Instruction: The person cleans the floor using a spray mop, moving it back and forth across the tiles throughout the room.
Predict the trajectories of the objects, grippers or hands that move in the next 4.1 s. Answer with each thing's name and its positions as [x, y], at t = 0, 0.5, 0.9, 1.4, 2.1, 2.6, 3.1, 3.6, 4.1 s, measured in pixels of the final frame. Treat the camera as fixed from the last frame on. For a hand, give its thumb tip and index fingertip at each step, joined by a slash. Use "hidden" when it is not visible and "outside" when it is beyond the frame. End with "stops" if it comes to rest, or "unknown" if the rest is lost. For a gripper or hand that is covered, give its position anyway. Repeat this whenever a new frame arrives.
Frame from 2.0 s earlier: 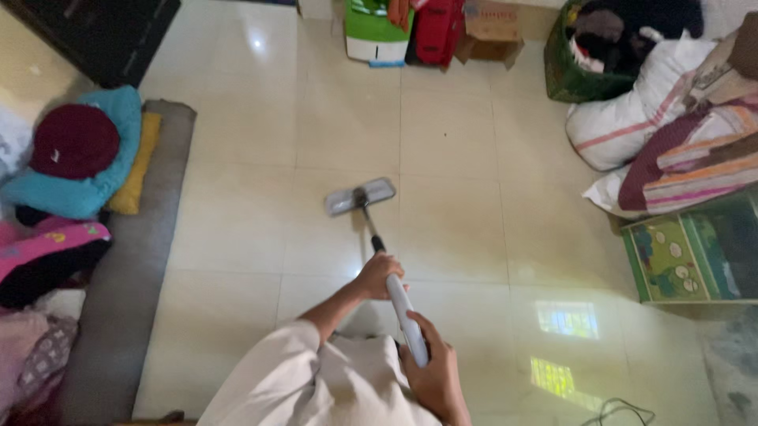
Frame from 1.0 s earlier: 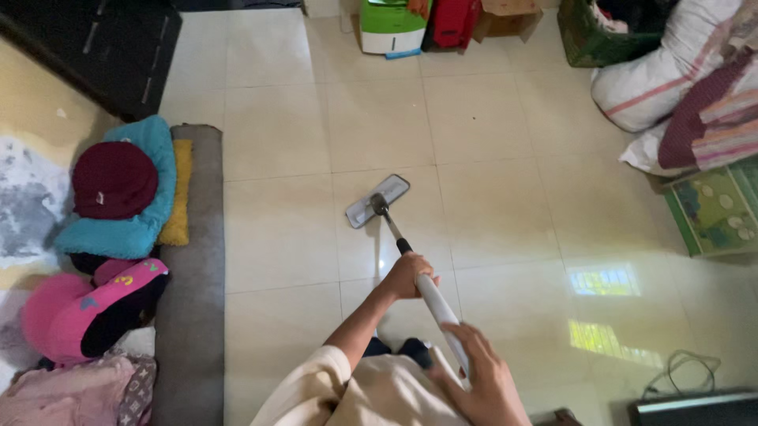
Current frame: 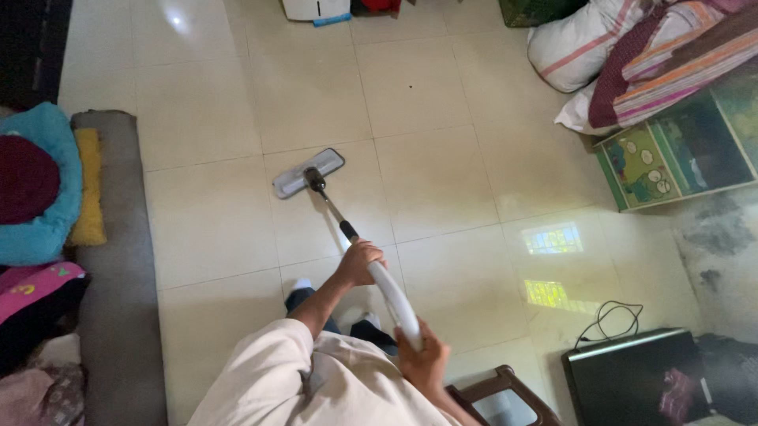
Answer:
spray mop with white handle and flat grey head: [348, 231] [318, 176] [290, 158] [285, 178] [253, 270] [226, 246] [128, 238] [129, 241] [184, 202]
left hand: [385, 265]/[375, 267] [346, 215]/[343, 204] [328, 189]/[316, 190] [321, 214]/[309, 211] [296, 295]/[286, 292] [250, 287]/[247, 255] [130, 292]/[155, 277] [126, 317]/[149, 296] [194, 268]/[208, 258]
right hand: [400, 329]/[411, 316] [348, 260]/[364, 248] [308, 246]/[325, 228] [287, 272]/[296, 274] [243, 394]/[266, 372] [185, 365]/[214, 338] [70, 358]/[106, 337] [55, 373]/[84, 362] [131, 312]/[154, 303]

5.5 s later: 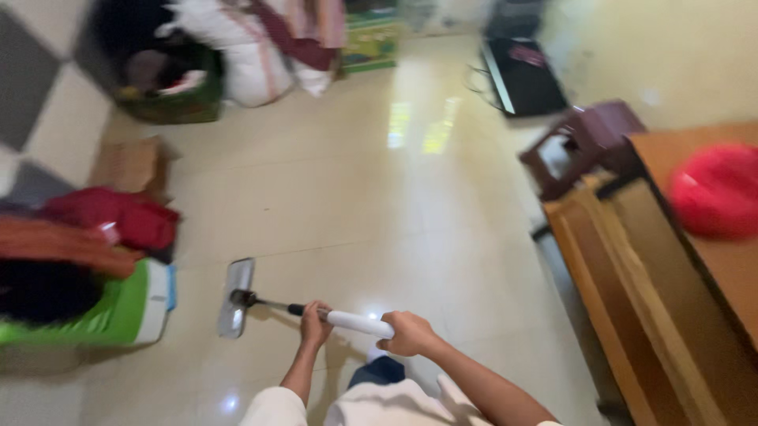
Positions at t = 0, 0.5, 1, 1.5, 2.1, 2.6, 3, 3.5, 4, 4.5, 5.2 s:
spray mop with white handle and flat grey head: [296, 310] [343, 360] outside outside outside [282, 406] [317, 416] [334, 393] [367, 267] [366, 203] [422, 177]
left hand: [334, 313]/[330, 304] [375, 385]/[374, 371] outside outside outside outside outside outside [373, 325]/[383, 317] [383, 252]/[385, 245] [444, 229]/[450, 217]
right hand: [380, 347]/[384, 333] outside outside outside outside outside outside outside [347, 347]/[349, 347] [346, 283]/[346, 290] [445, 247]/[454, 244]

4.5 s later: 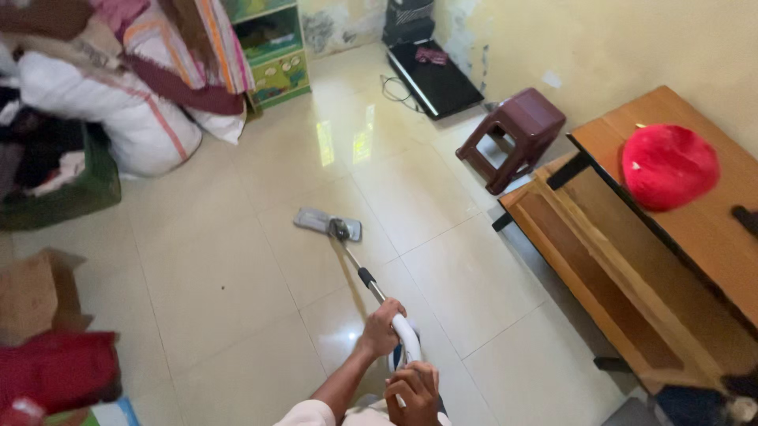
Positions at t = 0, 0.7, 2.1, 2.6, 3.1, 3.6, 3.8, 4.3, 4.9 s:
spray mop with white handle and flat grey head: [366, 277] [408, 224] [360, 298] outside outside outside outside outside [330, 410]
left hand: [401, 322]/[402, 313] [444, 268]/[447, 254] [391, 373]/[377, 351] outside outside outside outside outside outside
right hand: [387, 381]/[393, 392] [465, 294]/[474, 289] [407, 384]/[403, 347] outside outside outside outside outside outside

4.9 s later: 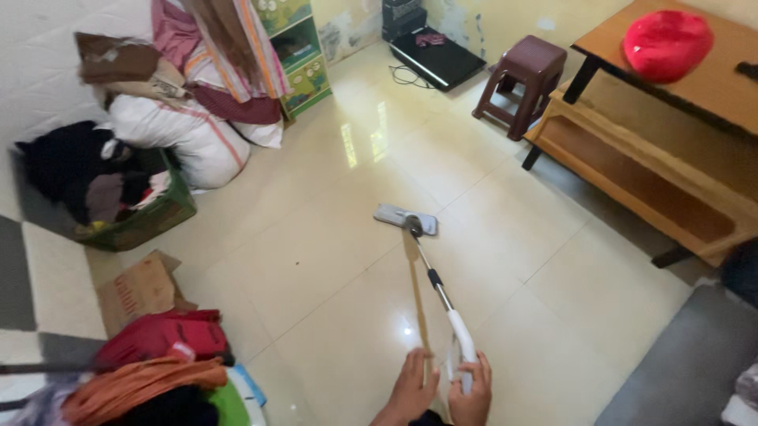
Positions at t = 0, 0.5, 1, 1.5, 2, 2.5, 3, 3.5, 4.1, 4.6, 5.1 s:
spray mop with white handle and flat grey head: [434, 277] [433, 219] [412, 155] [394, 132] [399, 100] [401, 80] [379, 80] [370, 120] [327, 176] [296, 171] [294, 184]
left hand: [437, 371]/[429, 354] [438, 277]/[431, 267] [433, 198]/[429, 188] [405, 173]/[402, 167] [402, 143]/[398, 134] [416, 129]/[410, 117] [394, 135]/[390, 122] [375, 176]/[377, 161] [334, 229]/[347, 196] [282, 229]/[298, 195] [268, 237]/[284, 212]
right hand: [463, 381]/[464, 368] [456, 306]/[451, 294] [439, 220]/[437, 212] [410, 193]/[406, 187] [406, 149]/[404, 142] [420, 129]/[418, 123] [390, 125]/[401, 115] [383, 163]/[384, 176] [297, 224]/[306, 230] [246, 205]/[255, 213] [233, 226]/[243, 229]

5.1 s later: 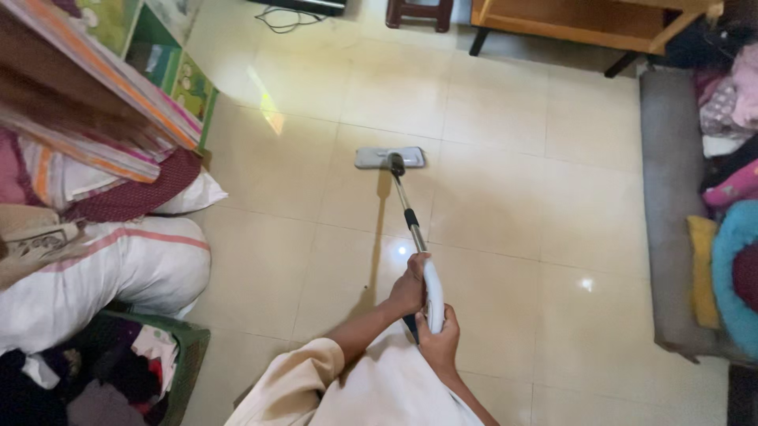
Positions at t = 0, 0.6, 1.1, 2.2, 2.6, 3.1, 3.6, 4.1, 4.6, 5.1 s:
spray mop with white handle and flat grey head: [411, 219] [424, 159] [425, 98] outside outside [477, 34] [511, 77] [600, 131] [662, 187] [605, 173]
left hand: [427, 289]/[424, 253] [437, 230]/[431, 195] [415, 176]/[404, 161] [460, 40]/[456, 22] [476, 41]/[479, 25] [507, 81]/[505, 63] [549, 113]/[544, 98] [648, 170]/[639, 153] [743, 237]/[714, 227] [670, 217]/[658, 202]
right hand: [418, 313]/[428, 306] [440, 241]/[446, 238] [433, 174]/[435, 170] [458, 44]/[461, 51] [487, 55]/[492, 57] [514, 111]/[512, 109] [557, 150]/[555, 143] [690, 181]/[684, 181] outside [729, 224]/[742, 220]

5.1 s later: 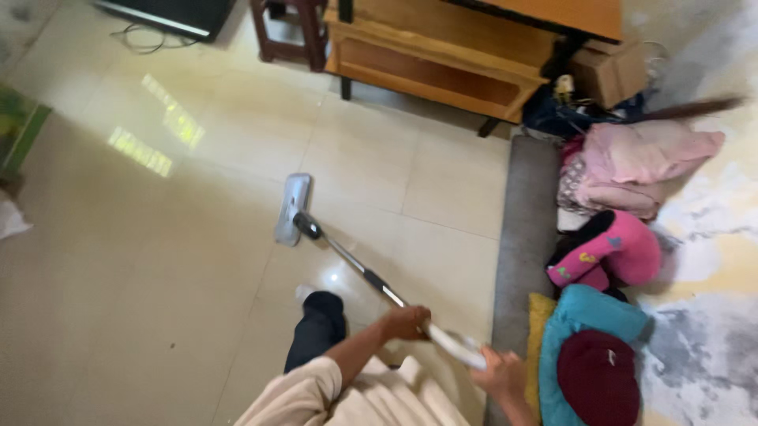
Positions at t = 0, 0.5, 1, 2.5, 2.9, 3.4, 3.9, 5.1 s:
spray mop with white handle and flat grey head: [374, 280] [281, 185] [295, 159] [400, 227] [448, 191] [499, 134] [506, 181] [505, 392]
left hand: [433, 337]/[430, 316] [328, 223]/[326, 210] [352, 185]/[347, 173] [434, 233]/[428, 229] [476, 184]/[470, 182] [527, 121]/[519, 118] [537, 153]/[529, 152] [483, 333]/[489, 342]
right hand: [469, 358]/[481, 355] [358, 213]/[359, 211] [386, 177]/[382, 168] [500, 229]/[480, 219] [541, 167]/[523, 158] [592, 83]/[580, 78] [583, 110]/[569, 101] [549, 295]/[526, 294]

